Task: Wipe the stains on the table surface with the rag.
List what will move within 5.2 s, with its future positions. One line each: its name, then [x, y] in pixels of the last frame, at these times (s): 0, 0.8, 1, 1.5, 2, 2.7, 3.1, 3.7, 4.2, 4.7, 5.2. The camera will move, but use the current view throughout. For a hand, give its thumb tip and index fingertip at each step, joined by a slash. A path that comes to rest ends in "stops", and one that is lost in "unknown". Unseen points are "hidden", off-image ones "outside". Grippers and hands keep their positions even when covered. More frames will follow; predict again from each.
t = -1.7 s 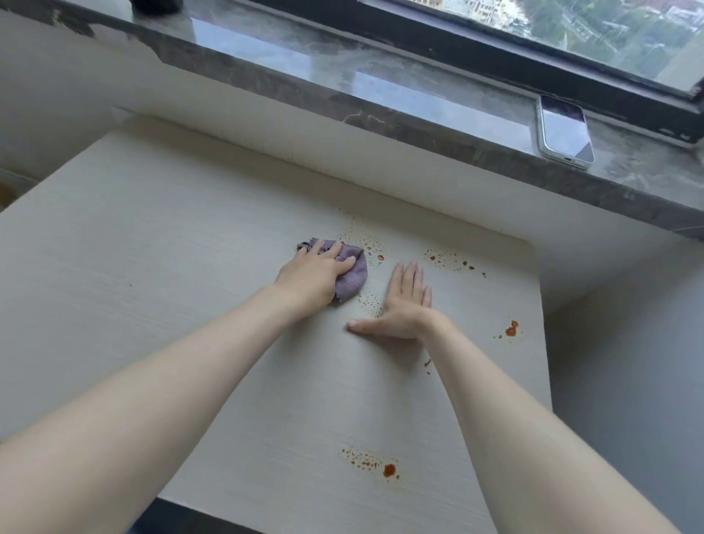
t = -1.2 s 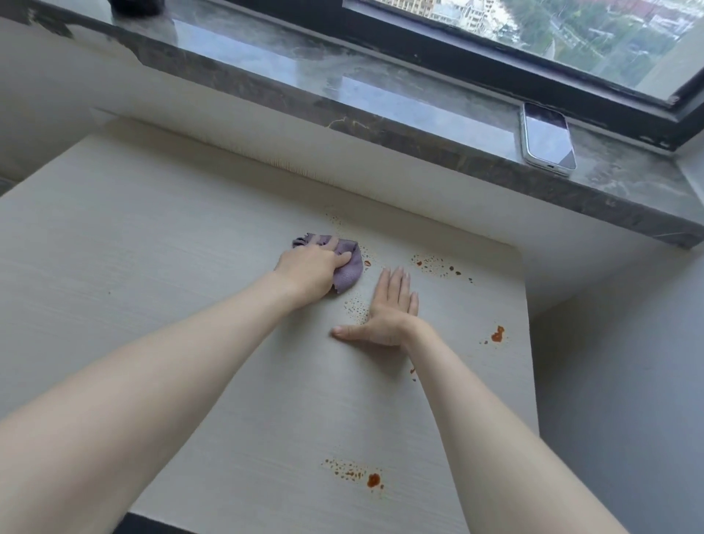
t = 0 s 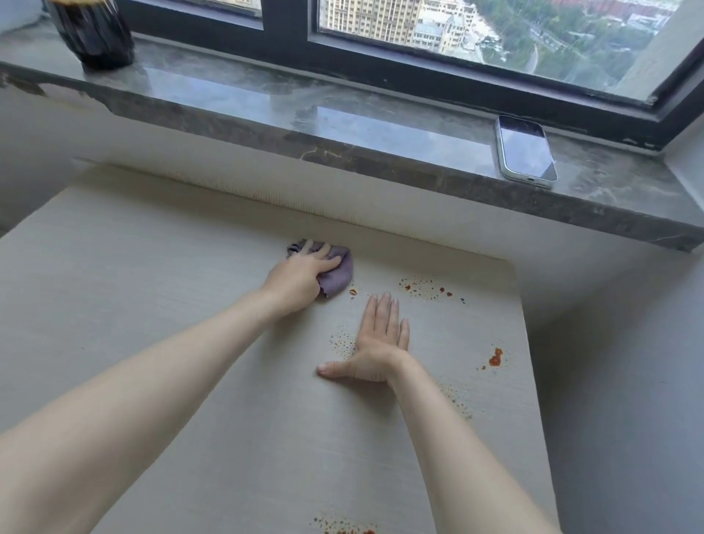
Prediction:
purple rag: [327, 268] [326, 237] [312, 231] [335, 243] [350, 274] [338, 291] [321, 288] [315, 295] [319, 327] [332, 354] [333, 380]
left hand: [312, 275]/[342, 253] [317, 245]/[338, 219] [295, 233]/[319, 212] [326, 250]/[347, 225] [336, 277]/[366, 257] [323, 292]/[353, 270] [303, 289]/[336, 271] [306, 307]/[334, 281] [307, 340]/[334, 314] [310, 368]/[351, 339] [292, 383]/[348, 357]
right hand: [314, 370]/[376, 293] [315, 367]/[376, 292] [314, 368]/[377, 292] [315, 369]/[377, 292] [314, 368]/[377, 293] [314, 369]/[377, 294] [313, 371]/[376, 294] [313, 372]/[374, 296] [369, 422]/[481, 398] [369, 421]/[493, 435] [360, 428]/[490, 436]

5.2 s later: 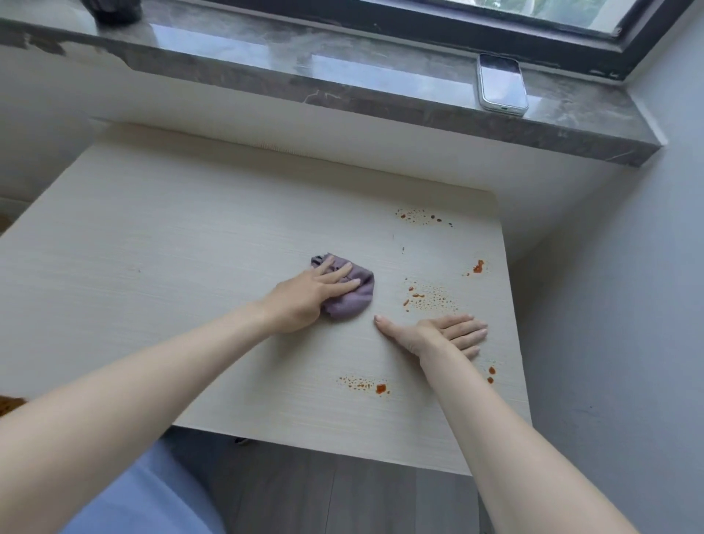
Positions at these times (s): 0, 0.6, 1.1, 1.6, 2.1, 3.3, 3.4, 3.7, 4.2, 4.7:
purple rag: [345, 287] [353, 297] [347, 290] [342, 293] [352, 276] [345, 319] [341, 336] [343, 326] [327, 365] [316, 391]
left hand: [313, 290]/[356, 269] [310, 306]/[284, 252] [307, 305]/[268, 262] [309, 305]/[270, 262] [304, 307]/[272, 263] [287, 296]/[270, 262] [289, 296]/[272, 262] [279, 312]/[269, 278] [271, 338]/[267, 301] [270, 338]/[266, 301]
right hand: [370, 318]/[473, 321] [371, 320]/[475, 320] [333, 315]/[348, 266] [341, 303]/[330, 275] [356, 290]/[341, 259] [351, 329]/[332, 299] [350, 346]/[328, 319] [353, 337]/[332, 306] [323, 384]/[312, 344] [320, 408]/[304, 367]

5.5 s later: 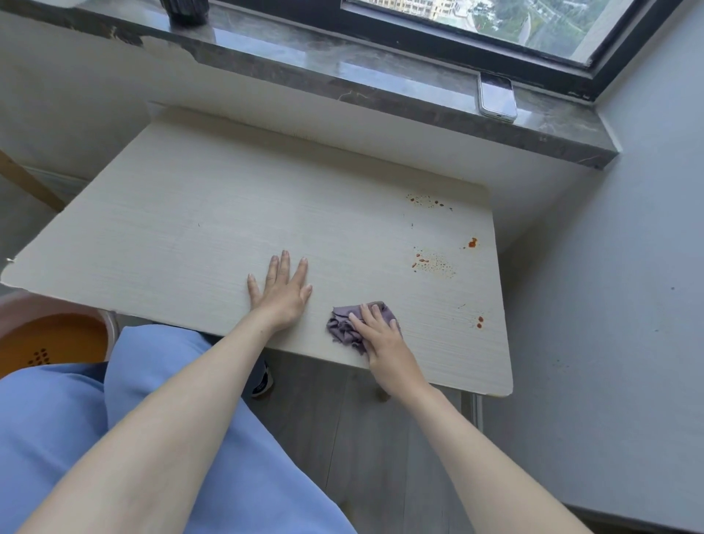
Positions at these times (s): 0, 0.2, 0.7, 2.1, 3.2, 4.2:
purple rag: [362, 326] [367, 318] [354, 337] [368, 323] [383, 281] [395, 223]
left hand: [307, 283]/[302, 255] [306, 284]/[302, 256] [306, 284]/[302, 257] [306, 285]/[300, 256] [369, 223]/[360, 205] [361, 228]/[359, 207]
right hand: [371, 338]/[354, 306] [369, 336]/[358, 299] [369, 355]/[345, 322] [373, 339]/[355, 306] [380, 288]/[372, 262] [393, 236]/[388, 209]

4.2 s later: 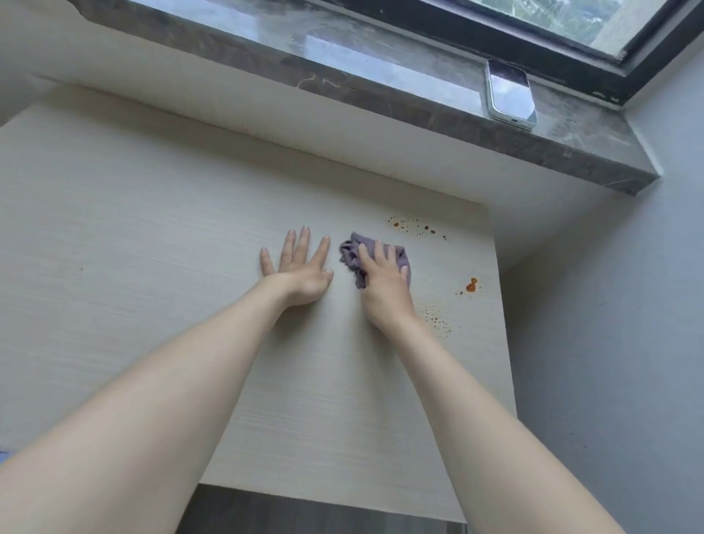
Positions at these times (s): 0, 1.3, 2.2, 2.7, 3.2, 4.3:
purple rag: [373, 258] [373, 236] [384, 204] [387, 189] [405, 188] [418, 221]
left hand: [327, 265]/[326, 234] [326, 265]/[325, 233] [340, 205]/[332, 181] stops
right hand: [370, 277]/[364, 239] [381, 249]/[367, 217] [382, 215]/[377, 187] [382, 198]/[377, 175] [413, 196]/[401, 175] [425, 232]/[418, 214]

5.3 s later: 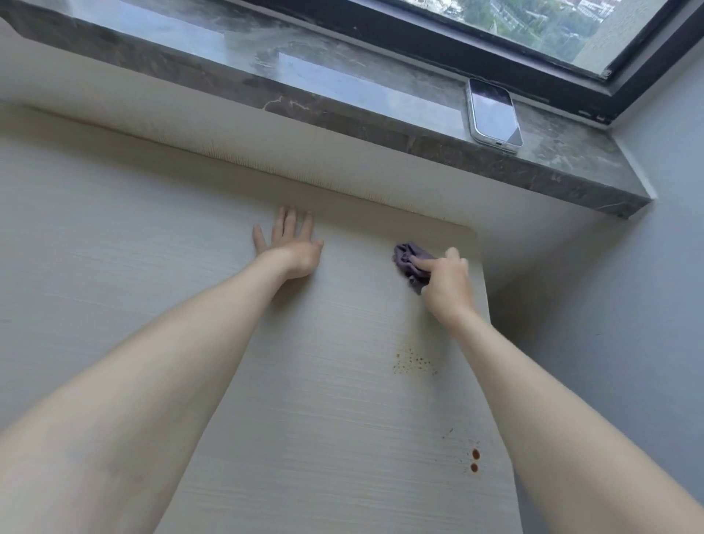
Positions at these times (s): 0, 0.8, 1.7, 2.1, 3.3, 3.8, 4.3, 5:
purple rag: [416, 265] [388, 299] [401, 332] [405, 345] [411, 368] [406, 398] [409, 401] [448, 437]
left hand: [316, 236]/[306, 210] [336, 302]/[327, 265] [338, 301]/[329, 264] [339, 300]/[329, 265] [339, 308]/[333, 270] [350, 391]/[342, 343] stops
right hand: [419, 273]/[414, 253] [393, 311]/[383, 290] [405, 336]/[406, 325] [407, 367]/[403, 335] [405, 391]/[403, 356] [424, 430]/[404, 383] [411, 416]/[402, 386] [450, 459]/[445, 424]

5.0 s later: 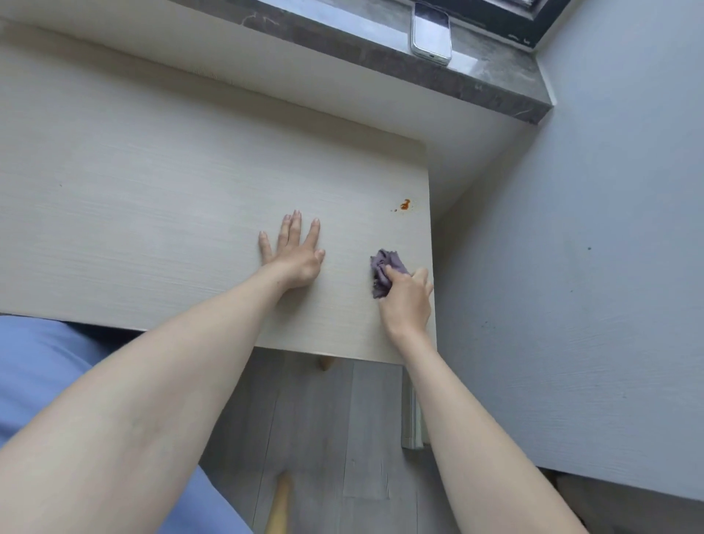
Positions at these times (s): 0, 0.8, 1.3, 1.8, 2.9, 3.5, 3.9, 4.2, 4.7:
purple rag: [388, 272] [378, 283] [372, 304] [387, 324] [407, 304] [415, 284] [408, 265] [406, 256] [420, 220]
left hand: [319, 246]/[314, 216] [320, 247]/[314, 215] [319, 246]/[315, 216] [320, 245]/[315, 216] [370, 279]/[367, 248] [370, 280]/[367, 249] [363, 257]/[360, 226] [356, 208]/[350, 182] [357, 206]/[349, 181]
right hand: [388, 283]/[387, 266] [378, 300]/[375, 280] [375, 326]/[375, 297] [390, 346]/[387, 316] [416, 318]/[410, 300] [421, 289]/[417, 284] [418, 275]/[412, 267] [421, 270]/[410, 252] [421, 233]/[422, 225]

